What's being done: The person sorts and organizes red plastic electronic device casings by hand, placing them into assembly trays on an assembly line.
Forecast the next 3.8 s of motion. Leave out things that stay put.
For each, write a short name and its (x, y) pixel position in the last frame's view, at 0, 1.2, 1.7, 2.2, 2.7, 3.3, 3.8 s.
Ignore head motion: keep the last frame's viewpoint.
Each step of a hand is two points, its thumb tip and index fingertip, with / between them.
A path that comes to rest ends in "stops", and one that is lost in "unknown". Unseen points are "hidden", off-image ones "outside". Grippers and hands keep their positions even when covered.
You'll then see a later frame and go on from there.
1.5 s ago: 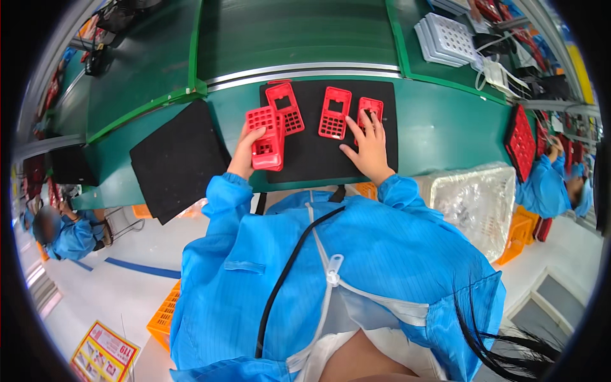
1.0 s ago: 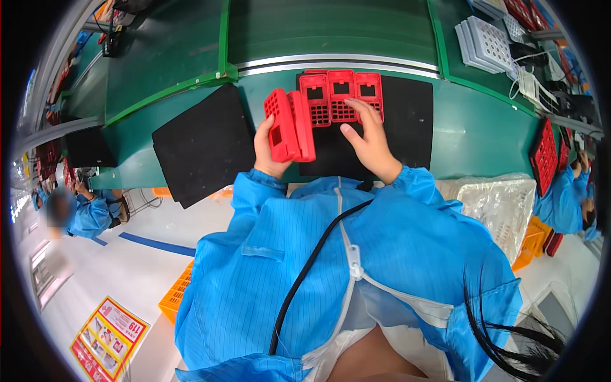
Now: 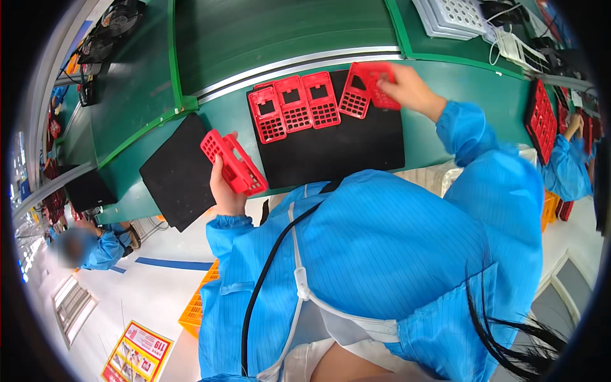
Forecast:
red plastic casing: (230, 162) (252, 128) (249, 127) (256, 166) (276, 164) (276, 155) (276, 155)
red plastic casing: hidden hidden hidden (289, 165) (307, 153) (302, 150) (302, 150)
left hand: (214, 152)/(225, 136) (245, 117)/(247, 111) (243, 118)/(245, 112) (251, 159)/(251, 142) (283, 186)/(288, 168) (355, 202)/(367, 184) (438, 178)/(449, 167)
right hand: (380, 88)/(373, 76) (359, 112)/(362, 106) (368, 118)/(369, 85) (315, 153)/(305, 155) (325, 179)/(318, 158) (420, 209)/(428, 202) (416, 212)/(423, 212)

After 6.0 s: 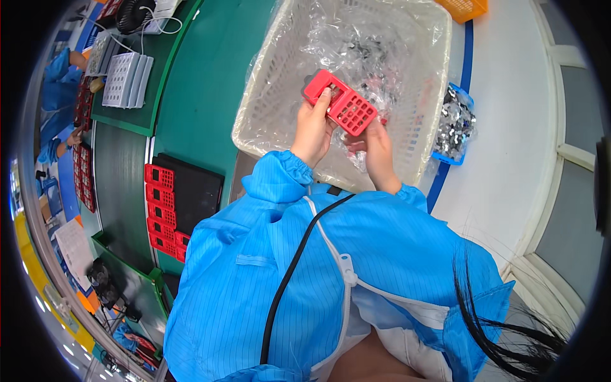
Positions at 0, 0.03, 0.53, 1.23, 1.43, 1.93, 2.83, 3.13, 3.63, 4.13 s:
red plastic casing: (183, 241) (183, 241) (183, 241) (183, 241) (183, 241) (183, 241) (183, 241) (183, 241) (194, 242) (198, 243)
red plastic casing: (341, 103) (340, 102) (299, 164) (209, 224) (197, 216) (195, 215) (199, 206) (202, 205) (202, 216) (194, 232)
red plastic casing: hidden hidden hidden (212, 218) (195, 209) (207, 196) (212, 176) (210, 175) (201, 198) (195, 217)
left hand: (325, 89)/(331, 84) (321, 89)/(327, 83) (304, 147)/(297, 141) (191, 225)/(191, 215) (187, 222)/(185, 215) (217, 231)/(204, 217) (212, 220)/(201, 208) (219, 226)/(208, 213) (221, 252)/(197, 245) (215, 252)/(196, 246)
right hand: (373, 119)/(359, 118) (371, 120)/(358, 122) (302, 130)/(303, 124) (214, 222)/(214, 213) (195, 216)/(195, 208) (230, 208)/(201, 201) (231, 188)/(210, 177) (229, 189)/(209, 177) (229, 209)/(195, 207) (216, 229)/(185, 215)

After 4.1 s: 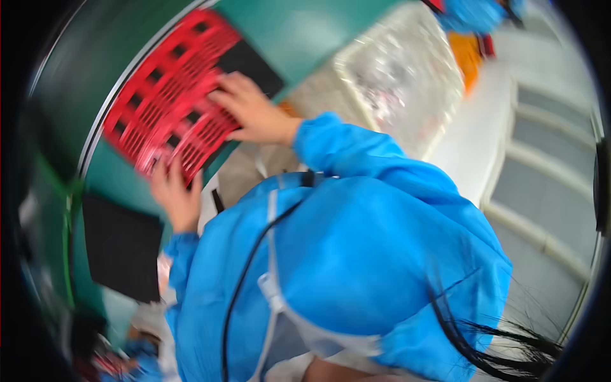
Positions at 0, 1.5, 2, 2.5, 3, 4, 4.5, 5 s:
red plastic casing: (156, 162) hidden hidden hidden hidden (192, 162) stops
red plastic casing: (181, 148) hidden hidden hidden hidden (204, 139) stops
red plastic casing: (202, 126) hidden hidden hidden hidden (232, 115) stops
red plastic casing: (221, 107) (226, 94) stops
stack of red plastic casings: hidden hidden hidden (345, 138) (343, 128) (416, 120) (437, 156) (420, 146)
clear plastic bag: hidden hidden hidden (342, 139) (339, 131) (417, 117) (441, 147) (437, 85)
left hand: (196, 172)/(177, 152) (344, 146)/(325, 140) (346, 139)/(325, 135) (350, 130)/(329, 126) (344, 137)/(323, 134) (415, 116)/(402, 97) (416, 119)/(422, 126) (423, 145)/(414, 132)
right hand: (234, 137)/(218, 94) (345, 145)/(342, 136) (338, 143)/(339, 134) (342, 143)/(350, 128) (337, 144)/(335, 126) (427, 112)/(417, 93) (475, 134)/(468, 132) (449, 89)/(448, 87)

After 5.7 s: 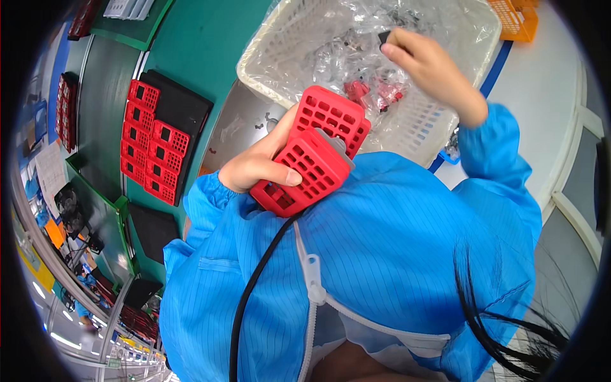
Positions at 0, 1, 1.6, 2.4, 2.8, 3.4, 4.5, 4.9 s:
stack of red plastic casings: (310, 153) (296, 125) (276, 52) (302, 44) (307, 49) (255, 154) (196, 211) (181, 226)
small gray plastic piece: hidden hidden (351, 120) (393, 116) hidden hidden hidden hidden
red plastic casing: hidden hidden hidden hidden hidden hidden (190, 102) (160, 146)
left hand: (298, 181)/(318, 97) (268, 128)/(300, 93) (231, 48)/(269, 17) (246, 39)/(280, 10) (248, 45)/(286, 15) (231, 163)/(237, 125) (182, 227)/(186, 207) (171, 239)/(171, 213)
right hand: (381, 55)/(391, 60) (405, 78)/(415, 86) (346, 131)/(357, 133) (411, 107)/(415, 121) (371, 80)/(376, 91) (265, 125)/(251, 114) (205, 98)/(181, 105) (159, 154)/(162, 142)

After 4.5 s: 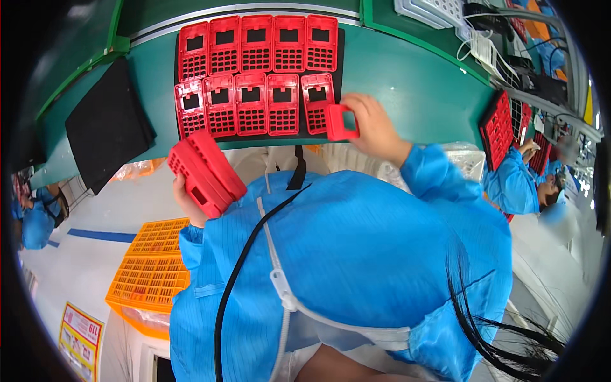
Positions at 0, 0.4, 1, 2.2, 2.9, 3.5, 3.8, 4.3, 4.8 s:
stack of red plastic casings: (205, 174) (197, 186) (100, 188) (181, 146) (179, 108) (157, 101) (178, 96) (176, 105) (199, 93)
black foam mat: (108, 124) (108, 124) (111, 124) (256, 79) stops
red plastic casing: (342, 122) (302, 125) hidden (200, 98) (180, 55) stops
red plastic casing: hidden hidden hidden hidden hidden (239, 65) (248, 69) (235, 60) (210, 48)
red plastic casing: hidden hidden hidden hidden hidden (272, 37) (330, 74) (279, 58) (246, 42)
left hand: (177, 174)/(192, 154) (168, 187)/(188, 153) (91, 199)/(99, 184) (151, 142)/(179, 120) (159, 94)/(185, 84) (148, 84)/(162, 69) (179, 87)/(188, 65) (177, 92)/(186, 74) (178, 75)/(190, 56)
right hand: (344, 131)/(334, 111) (291, 124)/(292, 110) (140, 112)/(161, 89) (221, 94)/(212, 87) (201, 90)/(191, 85) (263, 71)/(234, 68) (322, 56)/(342, 35) (238, 103)/(240, 68) (225, 85)/(201, 83)

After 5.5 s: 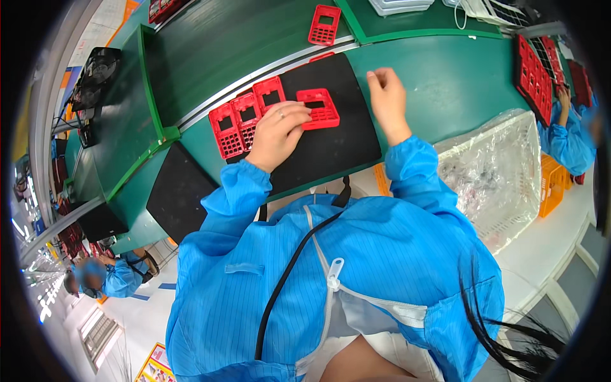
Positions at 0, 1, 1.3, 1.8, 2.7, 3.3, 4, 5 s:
red plastic casing: (317, 108) (303, 90) stops
red plastic casing: (325, 25) (326, 22) (331, 84) (327, 71) stops
bagged stack of red casings: hidden hidden hidden hidden (435, 201) (427, 199) (466, 187) (480, 256)
left hand: (300, 123)/(308, 116) (255, 157)/(227, 125) (258, 153)/(240, 123) (276, 148)/(264, 123) (428, 201)/(434, 189) (426, 204)/(431, 193) (462, 200)/(467, 173) (485, 228)/(490, 229)
right hand: (369, 72)/(371, 74) (346, 42)/(345, 36) (361, 107)/(355, 103) (374, 165)/(381, 150) (412, 203)/(417, 197) (422, 199)/(439, 194) (474, 193)/(476, 185) (525, 249)/(520, 245)

